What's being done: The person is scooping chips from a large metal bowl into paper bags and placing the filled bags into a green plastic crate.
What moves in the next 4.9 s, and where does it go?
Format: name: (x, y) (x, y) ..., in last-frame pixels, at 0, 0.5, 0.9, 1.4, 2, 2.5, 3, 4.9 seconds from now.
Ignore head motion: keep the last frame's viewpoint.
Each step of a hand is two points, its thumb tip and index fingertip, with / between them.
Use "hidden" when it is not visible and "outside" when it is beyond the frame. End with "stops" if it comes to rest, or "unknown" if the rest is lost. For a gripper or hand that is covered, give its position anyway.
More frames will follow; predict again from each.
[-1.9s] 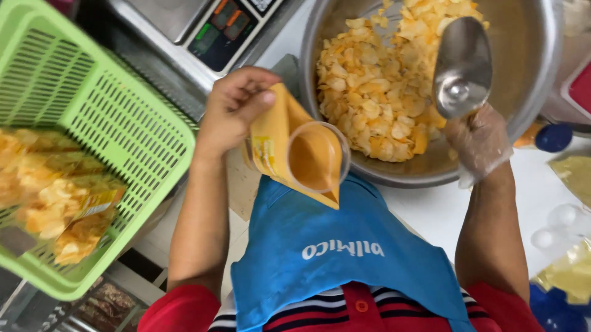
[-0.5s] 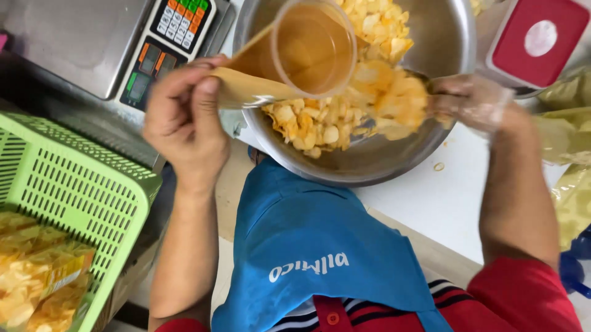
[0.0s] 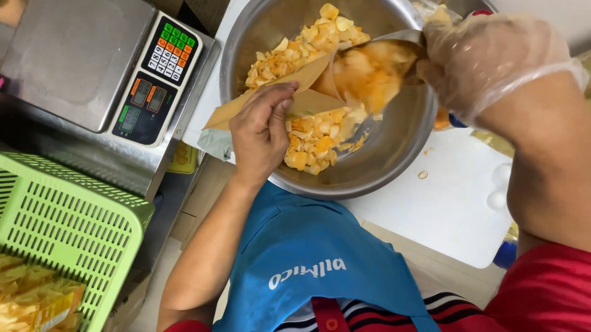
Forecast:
metal scoop: (380, 63) (406, 62) (360, 109) (313, 133) (411, 66) (408, 16) (372, 93) (358, 54)
clear plastic cup funnel: (358, 76) (319, 62) (219, 75) (211, 72) (293, 71) (307, 70) (251, 81) (320, 76)
yellow paper bag: (272, 97) (280, 92) (189, 107) (192, 114) (253, 101) (265, 104) (218, 113) (280, 107)
left hand: (285, 98)/(292, 93) (241, 100)/(243, 89) (133, 127)/(112, 127) (136, 130)/(119, 119) (214, 106)/(215, 94) (234, 112)/(235, 100) (169, 133)/(165, 125) (251, 114)/(254, 103)
right hand: (424, 50)/(443, 54) (428, 74)/(439, 78) (374, 114)/(383, 114) (317, 140)/(316, 128) (453, 64)/(440, 48) (450, 26)/outside (388, 95)/(396, 100) (402, 15)/(419, 24)

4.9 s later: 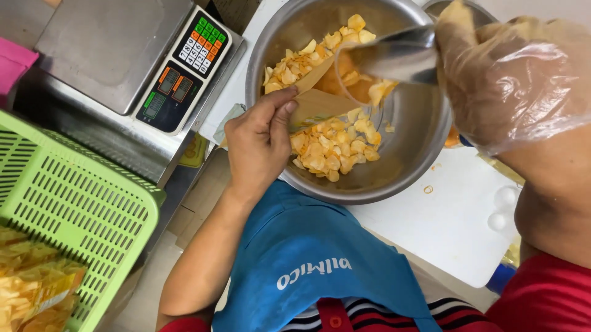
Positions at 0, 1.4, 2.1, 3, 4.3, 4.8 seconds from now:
metal scoop: (399, 57) (370, 59) (326, 125) (401, 74) (320, 14) (438, 10)
clear plastic cup funnel: (362, 74) (218, 106) (250, 90) (347, 96) (273, 90) (339, 36)
yellow paper bag: (319, 100) (222, 110) (244, 107) (304, 113) (230, 125) (240, 117)
left hand: (290, 104)/(294, 94) (179, 144)/(163, 143) (193, 134)/(183, 130) (267, 111)/(274, 100) (191, 114)/(197, 106) (174, 109)/(176, 103)
right hand: (448, 24)/(463, 34) (384, 61)/(392, 59) (342, 128)/(339, 118) (450, 80)/(448, 52) (301, 67)/(303, 54) (387, 42)/(385, 51)

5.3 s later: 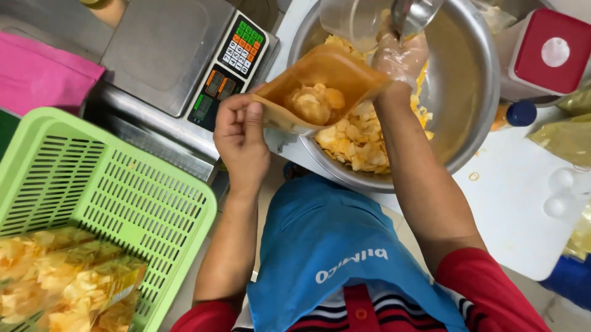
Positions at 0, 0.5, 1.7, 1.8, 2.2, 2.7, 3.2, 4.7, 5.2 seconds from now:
metal scoop: (414, 14) (570, 156) (432, 103) (418, 112) (396, 120) (478, 67) (413, 93) (452, 56) (427, 27)
clear plastic cup funnel: (351, 20) (532, 140) (470, 182) stops
yellow paper bag: (316, 92) (297, 90) (315, 81) (311, 86) (320, 84) (341, 82) (309, 88) (342, 91) (385, 91)
left hand: (266, 110)/(268, 107) (233, 105)/(233, 106) (268, 123)/(262, 125) (267, 125)/(261, 126) (277, 121)/(270, 119) (290, 110)/(289, 106) (253, 125)/(252, 125) (277, 127)/(278, 120) (334, 106)/(335, 99)
right hand: (383, 26)/(387, 21) (553, 151)/(558, 149) (448, 114)/(451, 97) (434, 117)/(435, 108) (419, 128)/(412, 113) (521, 78)/(513, 73) (436, 95)/(435, 85) (487, 54)/(476, 48) outside

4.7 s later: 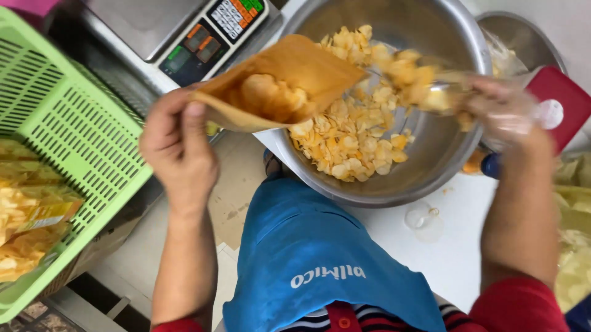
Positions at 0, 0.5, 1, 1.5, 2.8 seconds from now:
metal scoop: (429, 88) (385, 48) (405, 76) (357, 62) (439, 8)
yellow paper bag: (277, 88) (323, 101) (256, 101) (235, 114) (309, 83)
left hand: (193, 103)/(197, 96) (265, 101)/(270, 94) (182, 119)/(183, 112) (169, 125)/(168, 123) (250, 87)/(261, 78)
right hand: (461, 97)/(454, 87) (445, 31)/(459, 9) (416, 88)/(427, 83) (363, 66)/(361, 53) (485, 21)/outside

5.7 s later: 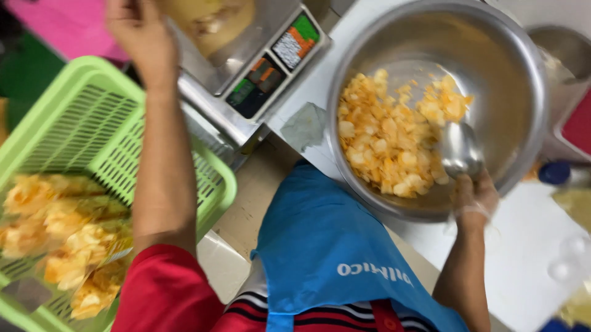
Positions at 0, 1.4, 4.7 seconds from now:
metal scoop: (460, 149) (417, 111) (388, 124)
yellow paper bag: hidden (233, 65) (6, 325)
right hand: (463, 174)/(466, 165) (435, 123)/(430, 118) (412, 140)/(410, 140)

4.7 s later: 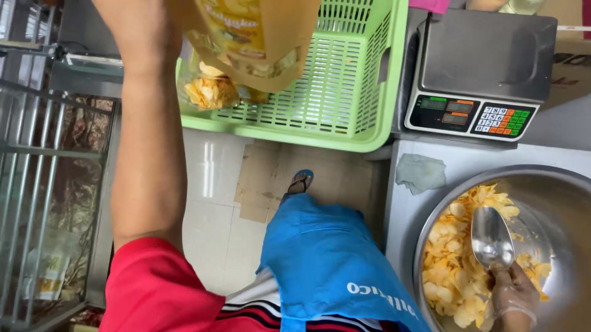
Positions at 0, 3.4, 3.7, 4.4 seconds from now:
metal scoop: (491, 238) outside outside hidden
yellow paper bag: (249, 39) (451, 180) stops
right hand: (496, 267)/(491, 265) outside outside outside

